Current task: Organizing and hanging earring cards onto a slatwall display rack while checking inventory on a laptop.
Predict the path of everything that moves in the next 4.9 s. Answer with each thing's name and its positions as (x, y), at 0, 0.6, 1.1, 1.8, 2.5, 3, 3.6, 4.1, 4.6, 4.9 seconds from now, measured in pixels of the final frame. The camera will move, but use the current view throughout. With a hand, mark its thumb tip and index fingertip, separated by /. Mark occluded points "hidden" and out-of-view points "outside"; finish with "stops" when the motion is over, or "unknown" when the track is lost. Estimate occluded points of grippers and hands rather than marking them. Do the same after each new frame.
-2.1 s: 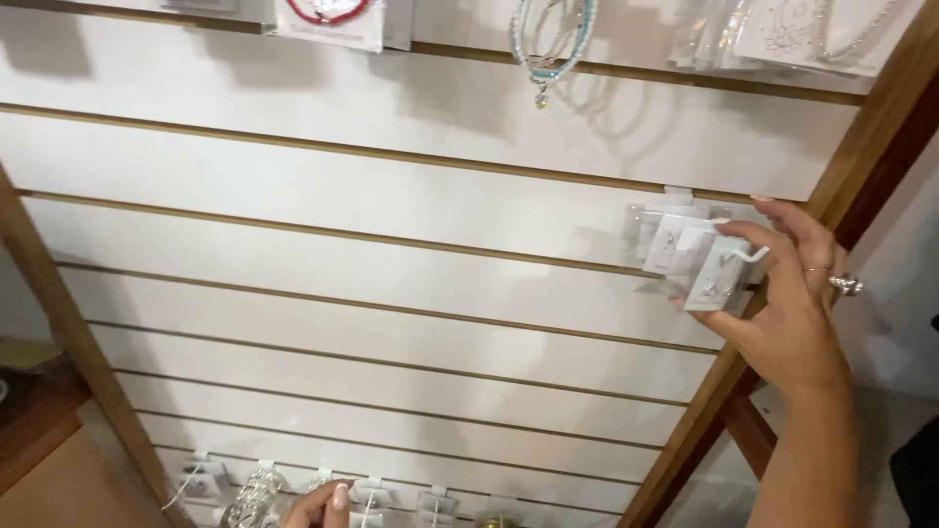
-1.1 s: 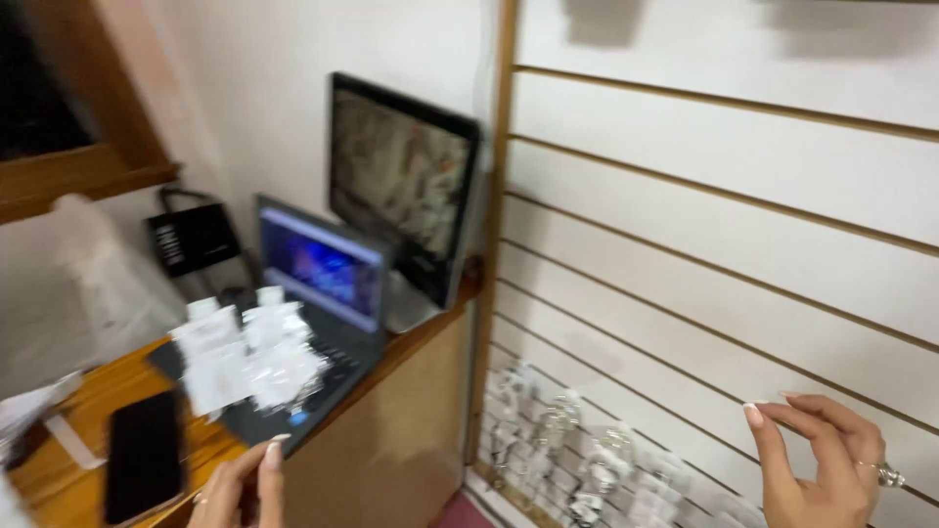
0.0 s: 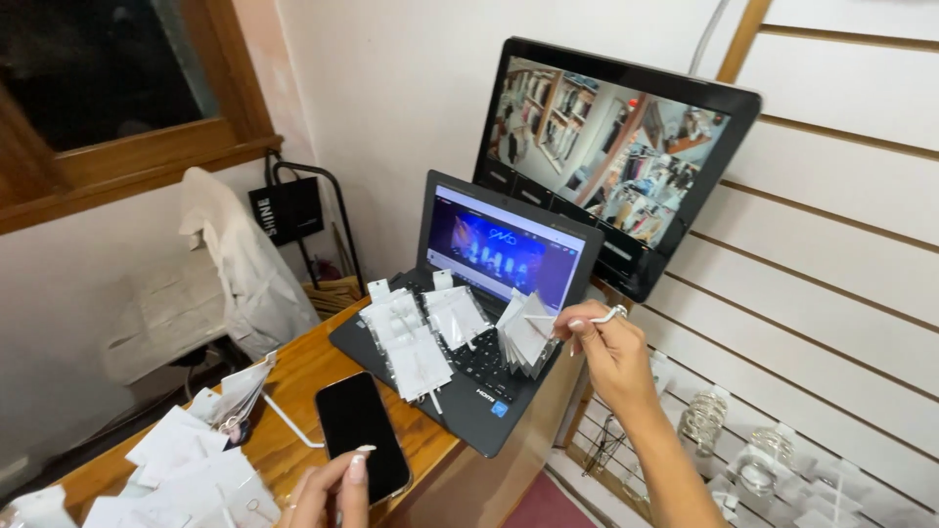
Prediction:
white display hook with bagged earring cards: (528, 330) (722, 393) outside outside outside outside outside outside outside outside
left hand: (356, 461)/(365, 455) (737, 424)/(740, 404) outside outside outside outside outside outside outside outside
right hand: (577, 319)/(555, 326) (788, 475)/(774, 463) outside outside outside outside outside outside outside outside

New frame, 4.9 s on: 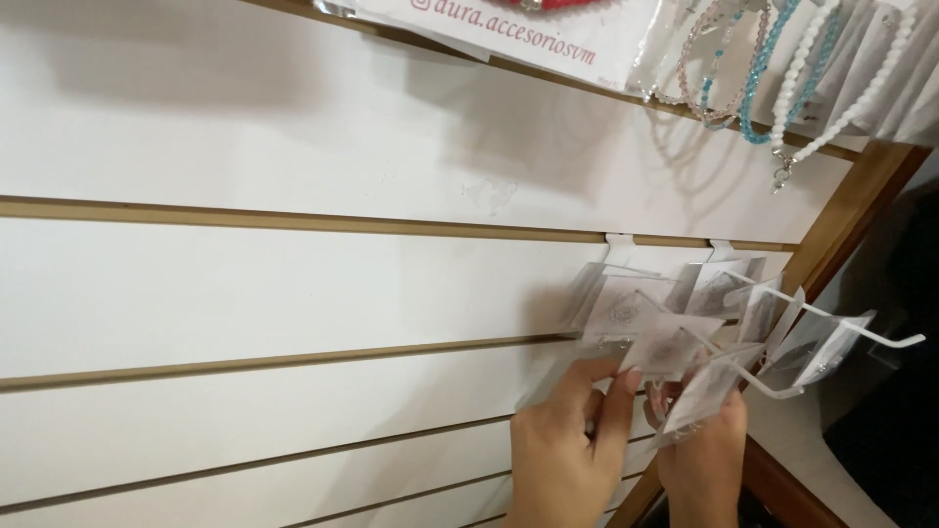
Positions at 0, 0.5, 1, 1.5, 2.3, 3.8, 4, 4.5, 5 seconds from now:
white display hook with bagged earring cards: (657, 331) (642, 327) (648, 330) (661, 336) (650, 337) (658, 351) stops
left hand: (630, 382)/(617, 376) (568, 368)/(566, 362) (627, 377)/(611, 364) (626, 386)/(619, 382) (589, 352)/(583, 348) (592, 359)/(586, 347) (622, 392)/(608, 371) (593, 382)/(582, 369) (633, 386)/(626, 387)
right hand: (689, 350)/(678, 344) (662, 342)/(649, 353) (663, 351)/(660, 371) (670, 349)/(673, 380) (631, 349)/(636, 364) (718, 420)/(692, 431) (726, 427)/(697, 440) (742, 437)/(712, 449) (752, 449)/(716, 460)

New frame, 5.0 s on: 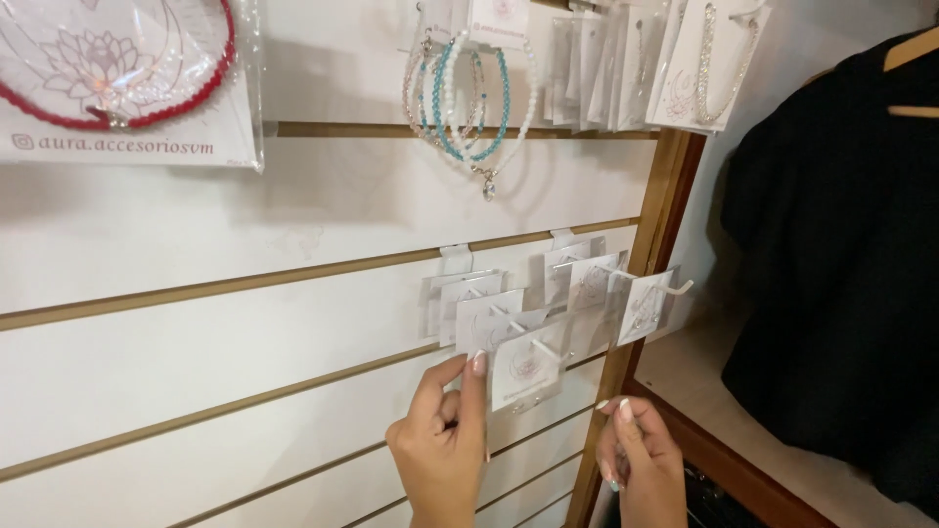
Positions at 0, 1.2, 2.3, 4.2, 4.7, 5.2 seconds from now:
white display hook with dark stud earring cards: hidden hidden hidden (330, 387) (305, 318) (323, 325)
left hand: (479, 371)/(479, 373) (510, 381)/(503, 397) unknown
right hand: (623, 402)/(599, 419) (594, 437)/(571, 457) outside (356, 411)/(346, 420) (297, 250)/(328, 280) (372, 427)/(376, 400)

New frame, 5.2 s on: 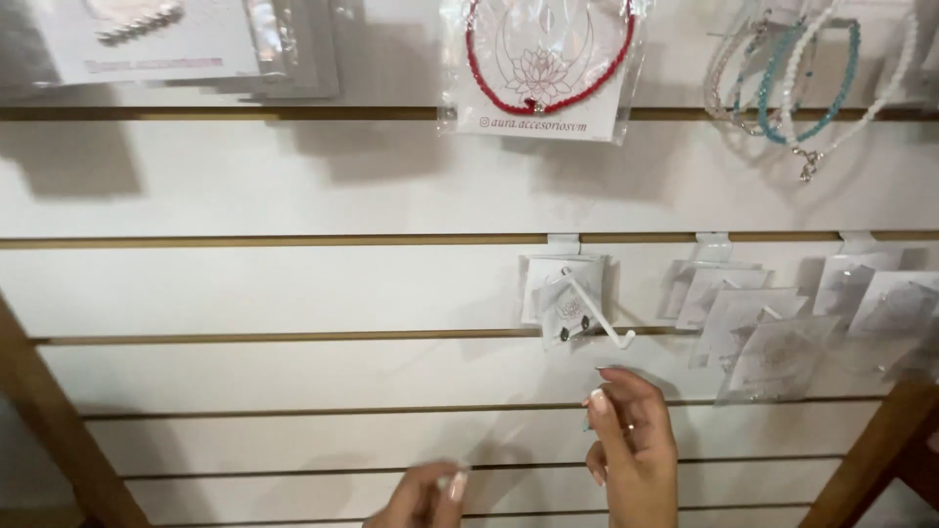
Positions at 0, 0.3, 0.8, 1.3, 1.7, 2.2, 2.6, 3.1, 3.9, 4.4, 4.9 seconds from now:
white display hook with dark stud earring cards: (566, 296) (581, 305) (579, 306) (588, 310) (609, 332) (618, 319) (617, 323) (627, 323) (617, 323) (610, 321) (619, 327)
left hand: (457, 477)/(460, 476) (550, 356)/(546, 348) (543, 346)/(544, 351) (553, 343)/(561, 360) (552, 387)/(563, 384) (522, 341)/(540, 339) (521, 333)/(543, 344) (575, 363)/(576, 347) (546, 353)/(549, 350) (536, 343)/(563, 363) (554, 376)/(574, 372)
right hand: (600, 399)/(603, 376) (617, 360)/(611, 343) (611, 350)/(623, 356) (623, 343)/(602, 336) (694, 391)/(666, 421) (627, 357)/(633, 337) (618, 335)/(628, 347) (629, 337)/(627, 377) (613, 342)/(616, 377) (600, 351)/(601, 395) (618, 375)/(627, 434)

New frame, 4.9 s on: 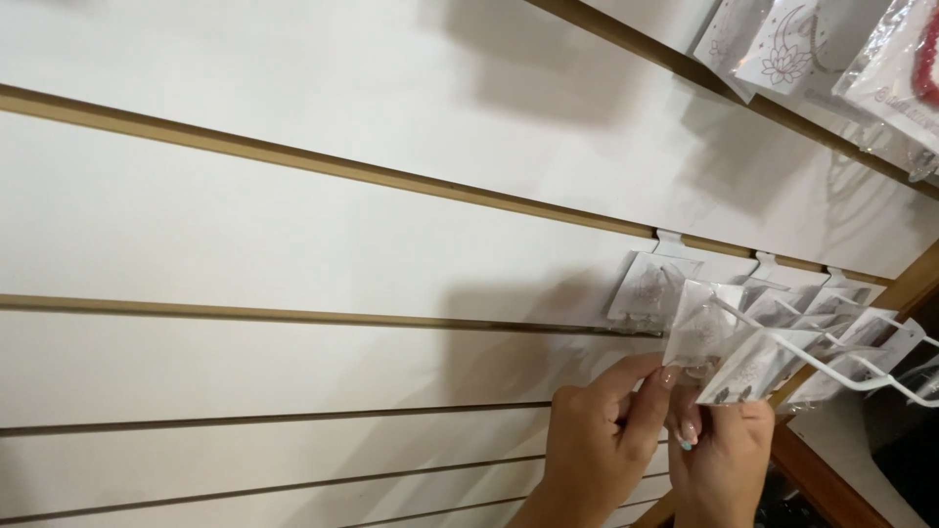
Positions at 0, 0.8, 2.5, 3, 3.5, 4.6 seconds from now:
left hand: (667, 379)/(671, 373) (626, 320)/(618, 314) unknown
right hand: (694, 375)/(706, 435) (671, 351)/(673, 359) outside unknown

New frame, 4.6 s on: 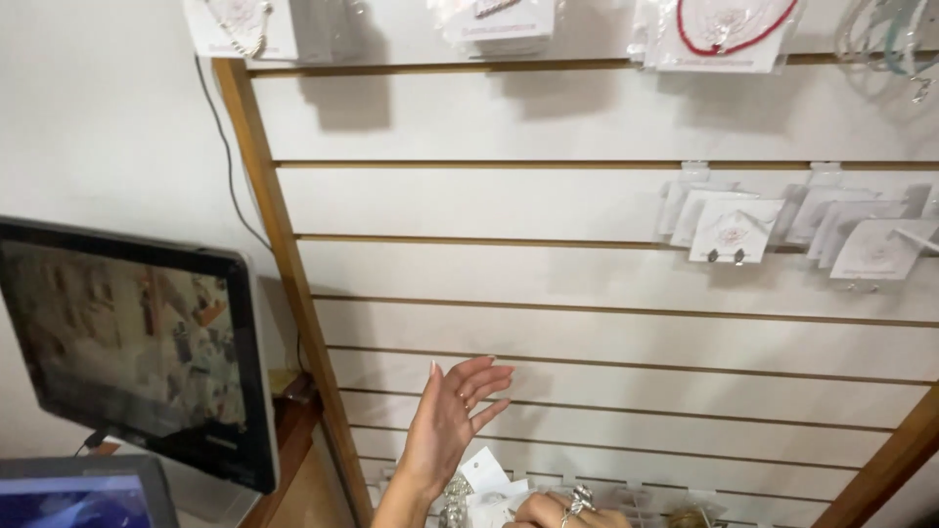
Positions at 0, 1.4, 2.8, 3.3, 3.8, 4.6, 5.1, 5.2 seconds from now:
white display hook with hoop earring cards: (494, 497) (537, 195) (570, 206) (575, 215) (582, 222) (591, 218) (586, 224) (594, 221)
right hand: (531, 505)/outside (570, 228)/(558, 216) (600, 247)/(605, 235) (598, 237)/(596, 236) (581, 258)/(573, 258) (586, 243)/(576, 244) (604, 241)/(591, 236) (593, 237)/(583, 236)

